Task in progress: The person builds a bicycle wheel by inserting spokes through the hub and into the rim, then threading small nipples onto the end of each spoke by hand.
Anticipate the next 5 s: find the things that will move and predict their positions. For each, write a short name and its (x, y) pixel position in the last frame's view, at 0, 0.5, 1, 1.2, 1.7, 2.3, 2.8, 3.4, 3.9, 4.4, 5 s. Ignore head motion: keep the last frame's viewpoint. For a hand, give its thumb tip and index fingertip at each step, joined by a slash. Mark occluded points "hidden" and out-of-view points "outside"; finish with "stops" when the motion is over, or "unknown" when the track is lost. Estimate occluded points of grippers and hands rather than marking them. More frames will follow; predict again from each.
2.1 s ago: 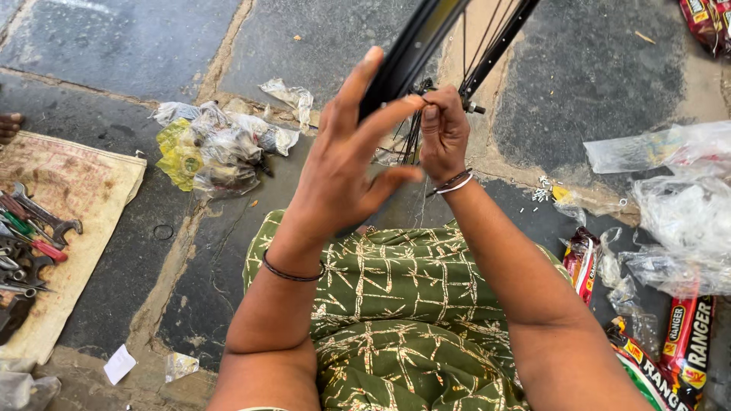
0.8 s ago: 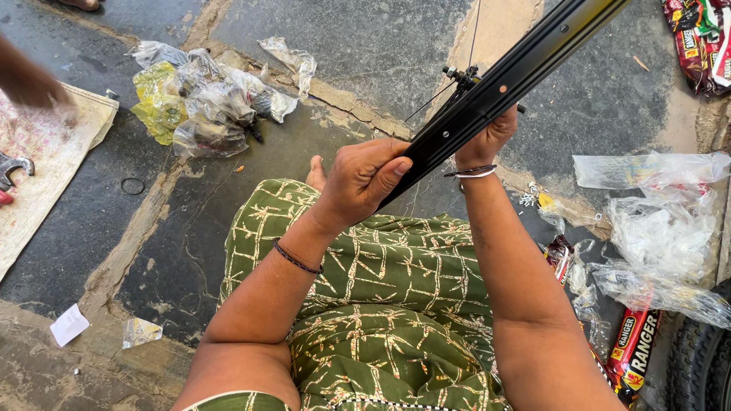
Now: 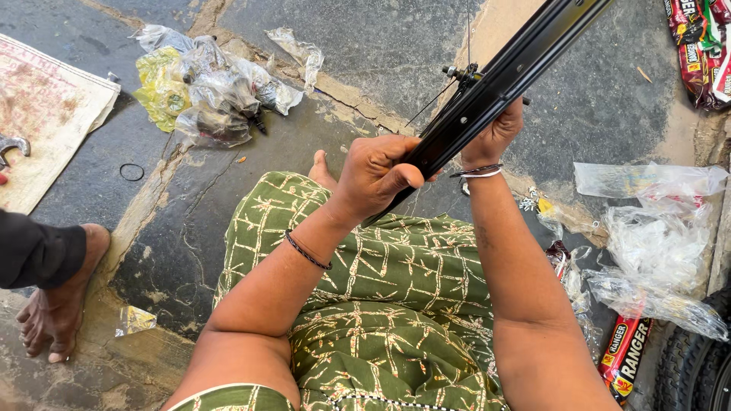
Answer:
black bicycle wheel with hub and spokes: (480, 100) (483, 99) (486, 99) (487, 101) (499, 109) (457, 92) (489, 91) (483, 89) (463, 155) (498, 80) (464, 118)
left hand: (418, 180)/(431, 162) (427, 185)/(432, 160) (422, 178)/(431, 165) (409, 172)/(435, 156) (438, 170)/(458, 161) (458, 109)/(463, 99) (484, 114)/(480, 115) (477, 134)/(475, 131) (434, 160)/(429, 155) (498, 114)/(496, 108) (474, 134)/(473, 126)
right hand: (490, 93)/(487, 85) (492, 94)/(487, 88) (486, 98)/(485, 94) (488, 98)/(484, 95) (490, 99)/(487, 97) (479, 86)/(471, 74) (570, 135)/(568, 129) (512, 199)/(512, 200) (507, 212)/(507, 212) (508, 207)/(511, 184) (534, 183)/(535, 178)

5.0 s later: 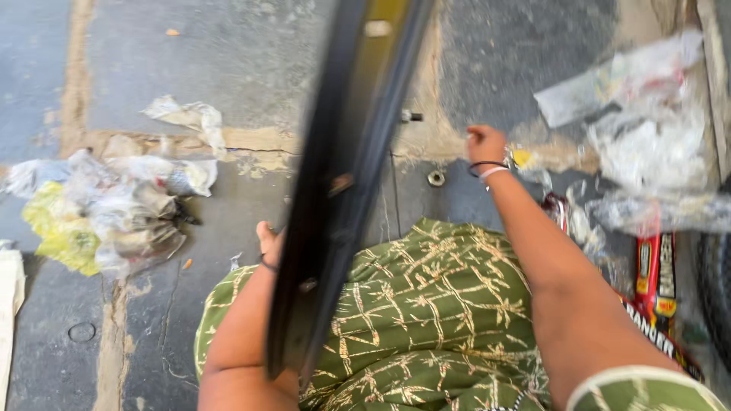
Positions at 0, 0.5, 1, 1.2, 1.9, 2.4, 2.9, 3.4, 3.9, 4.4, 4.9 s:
black bicycle wheel with hub and spokes: (354, 137) (383, 147) (378, 145) (378, 146) (384, 144) (386, 148) (387, 145) (382, 145) (385, 144) (384, 143) (378, 142)
left hand: (372, 151)/(368, 140) (376, 147)/(387, 130) (384, 145)/(392, 131) (385, 145)/(392, 131) (388, 146)/(396, 132) (388, 147)/(400, 132) (391, 148)/(399, 134) (386, 146)/(396, 133) stops
right hand: (470, 131)/(469, 125) (415, 160)/(402, 147) (435, 143)/(396, 139) (422, 148)/(380, 142) (441, 146)/(412, 123) (427, 179)/(401, 152) (418, 183)/(422, 135) (413, 187)/(398, 151) (418, 176)/(401, 130) (418, 193)/(406, 150) (401, 171)/(388, 127)

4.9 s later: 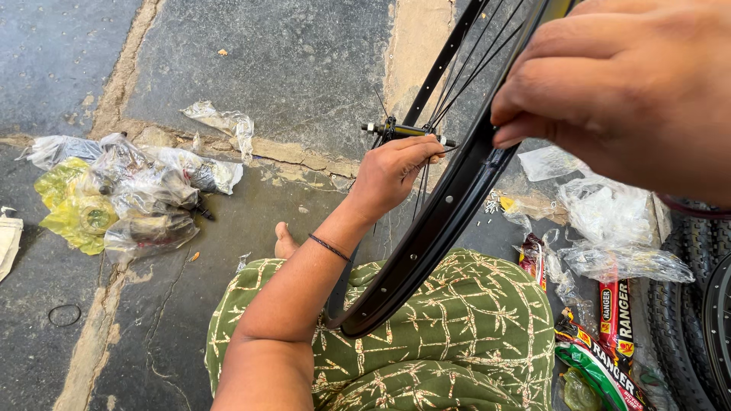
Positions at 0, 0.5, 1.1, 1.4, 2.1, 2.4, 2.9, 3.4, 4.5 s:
black bicycle wheel with hub and spokes: (447, 144) (448, 142) (435, 144) (440, 136) (441, 135) (439, 136) (438, 134) (437, 132) (412, 155)
left hand: (431, 158)/(441, 146) (431, 156)/(440, 136) (381, 199)/(420, 186) (409, 217)/(422, 177) (406, 209)/(418, 168) (405, 211)/(419, 170) (407, 210)/(420, 167) (406, 209)/(421, 169) (369, 227)/(375, 191)
right hand: (501, 144)/(505, 108) (485, 129)/(503, 93) (501, 76)/(500, 64) (509, 68)/(524, 46) (514, 51)/(520, 40) (511, 55)/(520, 19) (522, 52)/(532, 36) (511, 49)/(518, 32) (513, 190)/(513, 186)

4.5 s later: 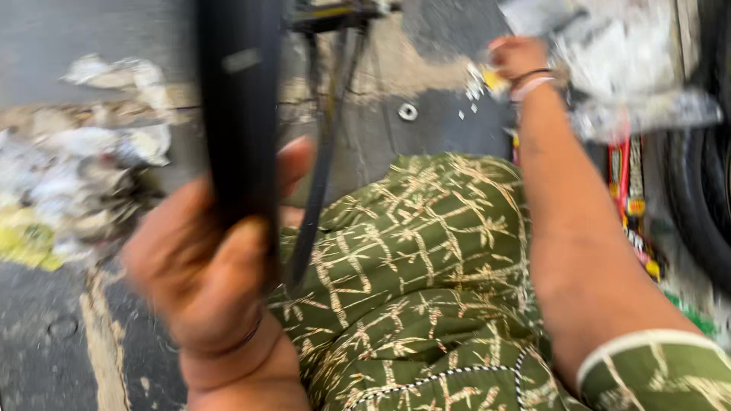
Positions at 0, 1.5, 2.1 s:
black bicycle wheel with hub and spokes: (280, 80) (299, 89) (302, 87)
left hand: (246, 212)/(249, 150) (321, 191)/(326, 139) (331, 177)/(332, 174)
right hand: (490, 58)/(489, 52) (366, 199)/(297, 195) (359, 207)/(272, 178)

